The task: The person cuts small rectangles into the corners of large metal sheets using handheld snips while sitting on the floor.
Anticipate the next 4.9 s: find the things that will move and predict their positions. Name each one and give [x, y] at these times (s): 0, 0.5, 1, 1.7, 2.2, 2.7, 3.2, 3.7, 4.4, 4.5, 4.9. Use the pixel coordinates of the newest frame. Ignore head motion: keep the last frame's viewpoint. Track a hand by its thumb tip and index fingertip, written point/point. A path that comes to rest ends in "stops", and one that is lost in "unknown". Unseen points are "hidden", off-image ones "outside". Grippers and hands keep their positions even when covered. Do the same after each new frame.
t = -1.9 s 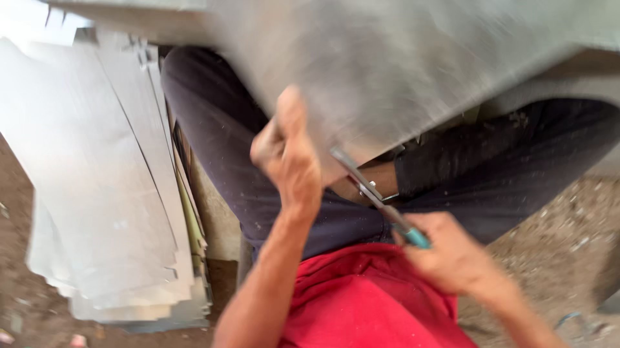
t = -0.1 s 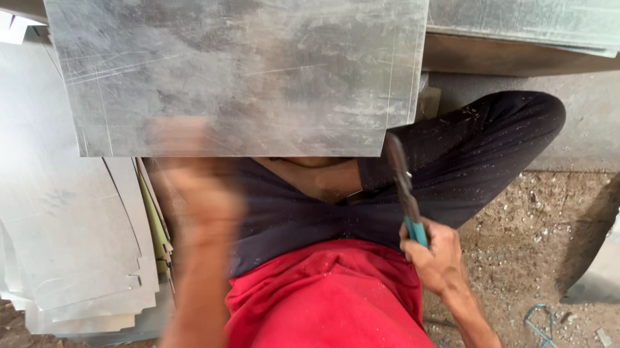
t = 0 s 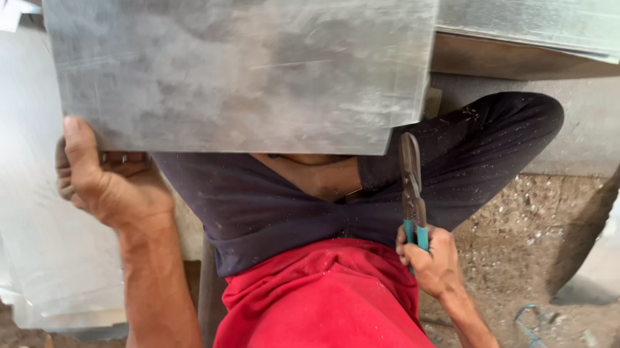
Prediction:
tin snips with teal handles: [414, 198] [339, 194] [344, 185] [446, 223] [436, 195] [423, 195] [409, 208] [401, 203] [395, 198] [395, 201] [412, 208]
large metal sheet: [242, 72] [318, 65] [282, 55] [313, 62] [342, 71] [323, 37] outside outside outside stops
large metal sheet: [531, 23] [531, 23] [531, 23] [531, 23] [531, 23] [531, 23] [531, 23] [531, 23] [531, 23] outside outside
left hand: [141, 118]/[128, 95] [277, 149]/[280, 141] [280, 142]/[284, 142] [415, 142]/[414, 137] [431, 146]/[426, 135] [412, 128]/[406, 118] [396, 158]/[388, 139] [201, 72]/[183, 39] [177, 12]/outside [190, 3]/outside [318, 123]/[310, 103]
right hand: [408, 247]/[401, 246] [348, 259]/[330, 229] [350, 237]/[346, 235] [422, 271]/[408, 233] [422, 246]/[410, 224] [446, 241]/[446, 236] [403, 238]/[393, 231] [405, 246]/[396, 235] [402, 244]/[390, 235] [402, 244]/[390, 237] [401, 254]/[391, 243]

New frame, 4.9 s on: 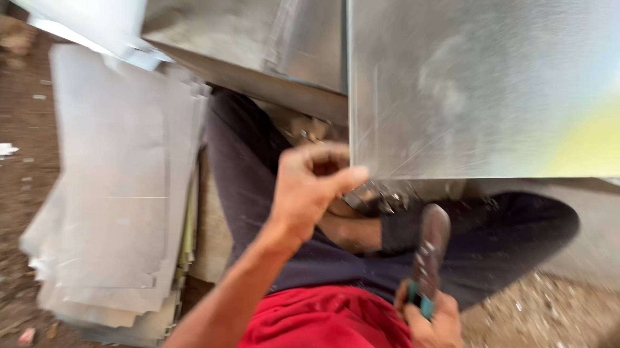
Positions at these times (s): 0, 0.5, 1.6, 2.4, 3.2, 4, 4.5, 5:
tin snips with teal handles: [427, 263] [391, 231] [455, 273] [447, 256] [442, 251] [464, 264] [370, 220] [373, 218]
large metal sheet: [484, 87] [479, 133] [326, 112] [314, 132] [297, 109] [368, 121] [458, 124] [455, 132]
left hand: [361, 164]/[357, 148] [361, 182]/[366, 174] [410, 190]/[403, 205] [443, 209]/[440, 198] [436, 180]/[428, 174] [245, 136]/[246, 134] [331, 172]/[334, 166] [333, 172]/[335, 166]
right hand: [411, 306]/[402, 293] [388, 292]/[373, 257] [429, 321]/[417, 295] [426, 307]/[419, 272] [451, 295]/[446, 289] [434, 306]/[426, 297] [365, 281]/[351, 249] [374, 273]/[364, 258]

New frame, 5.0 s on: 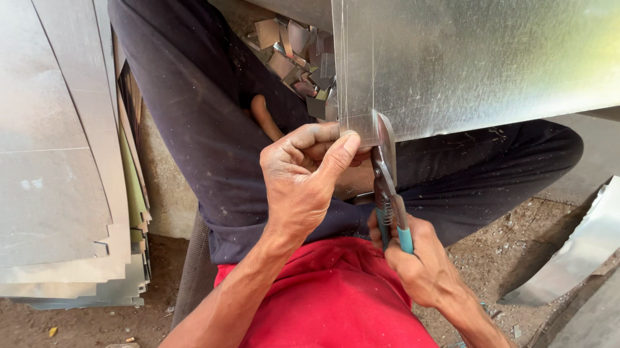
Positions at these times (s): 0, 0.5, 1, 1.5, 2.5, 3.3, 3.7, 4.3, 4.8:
tin snips with teal handles: [387, 186] [399, 202] [458, 217] [468, 209] [442, 212] [382, 182] [386, 183] [458, 227] [455, 208]
large metal sheet: [475, 63] [500, 61] [382, 56] [394, 60] [314, 22] [473, 53] [476, 55] [362, 47] [382, 57]
left hand: [351, 144]/[352, 134] [366, 58]/[364, 99] [484, 169]/[478, 155] [491, 170]/[487, 156] [35, 38]/[50, 27] [345, 136]/[346, 124] [353, 95]/[348, 111] [459, 153]/[454, 143] [469, 161]/[466, 150]
right hand: [394, 251]/[377, 231] [411, 258]/[400, 247] [434, 272]/[419, 232] [441, 257]/[429, 245] [423, 258]/[413, 250] [385, 256]/[365, 219] [386, 239]/[382, 238] [429, 276]/[413, 237] [433, 263]/[421, 234]

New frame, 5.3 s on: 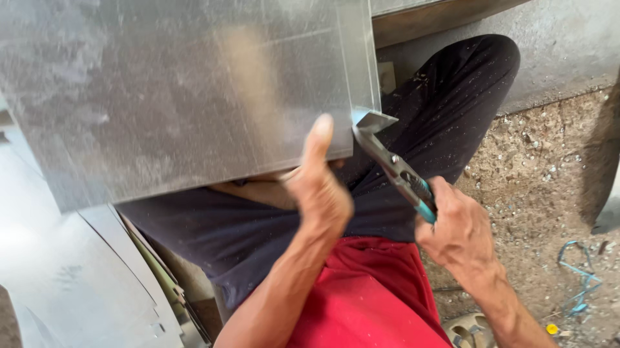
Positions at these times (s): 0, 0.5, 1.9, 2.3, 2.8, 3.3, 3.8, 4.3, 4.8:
tin snips with teal handles: [395, 172] [391, 193] [318, 198] [411, 201] [406, 186] [407, 181] [417, 204] [414, 163] [395, 161]
large metal sheet: [194, 92] [202, 98] [238, 88] [196, 88] [246, 84] [241, 87] [147, 73] [73, 76] outside
left hand: [333, 121]/[325, 113] [105, 170]/[129, 162] [198, 101]/[214, 147] [343, 142]/[347, 141] [388, 137]/[384, 123] [392, 138]/[388, 126] [378, 146]/[371, 140] [323, 160]/[306, 135] [84, 174]/[63, 151]
right hand: [423, 211]/[425, 211] [402, 238]/[398, 238] [334, 251]/[340, 250] [402, 263]/[383, 234] [395, 246]/[380, 213] [389, 227]/[386, 222] [416, 241]/[410, 231] [400, 206]/[393, 197] [387, 196]/[383, 190]

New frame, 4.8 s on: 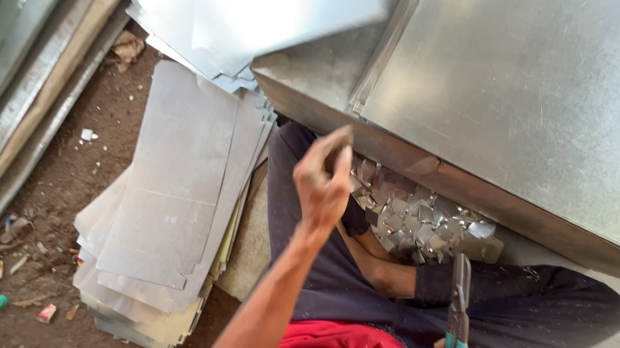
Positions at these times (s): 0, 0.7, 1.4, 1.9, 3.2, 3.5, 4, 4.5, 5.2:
tin snips with teal handles: [459, 304] [464, 311] [428, 272] [429, 278] [474, 321] [484, 325] [467, 328] [425, 293] [428, 273]
large metal sheet: [281, 24] [211, 28] hidden hidden hidden hidden hidden hidden hidden
large metal sheet: [509, 97] [537, 115] [506, 170] [495, 170] [443, 167] [443, 158] [433, 159] [517, 188] [506, 180]
left hand: [347, 146]/[346, 127] [398, 154]/[396, 139] [409, 216]/[412, 213] [414, 194]/[409, 203] [492, 271]/[489, 260] [500, 253]/[491, 243] [380, 196]/[379, 195] [401, 220]/[402, 216] [415, 206]/[411, 208]
right hand: [432, 327]/[430, 318] outside/[430, 335] [416, 329]/[405, 292] [422, 326]/[417, 320] outside/[440, 346] outside outside outside/[399, 314] [418, 320]/[414, 317]

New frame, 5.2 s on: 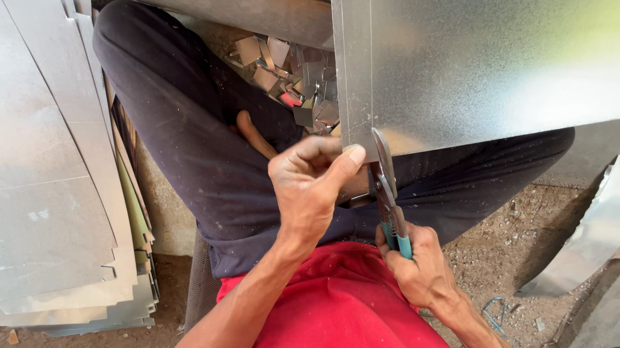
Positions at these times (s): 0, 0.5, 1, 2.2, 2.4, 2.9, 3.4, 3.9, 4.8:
tin snips with teal handles: [388, 195] [416, 231] [452, 216] [465, 230] [425, 219] [403, 214] [372, 182] [380, 186] [447, 210]
large metal sheet: [475, 70] [385, 68] [375, 58] [334, 24] [329, 18] [492, 41] [440, 43] [444, 48] [351, 58]
left hand: [357, 142]/[353, 145] [366, 130]/[359, 169] [479, 167]/[471, 152] [470, 183]/[465, 168] [291, 120]/[308, 96] [392, 129]/[387, 119] [326, 145]/[331, 132] [331, 115]/[325, 125] [454, 162]/[448, 150]
right hand: [391, 250]/[386, 247] [428, 284]/[403, 259] [425, 268]/[413, 231] [441, 263]/[434, 255] [426, 261]/[422, 256] [405, 272]/[392, 260] [378, 253]/[356, 218] [386, 237]/[381, 237] [427, 265]/[413, 228]

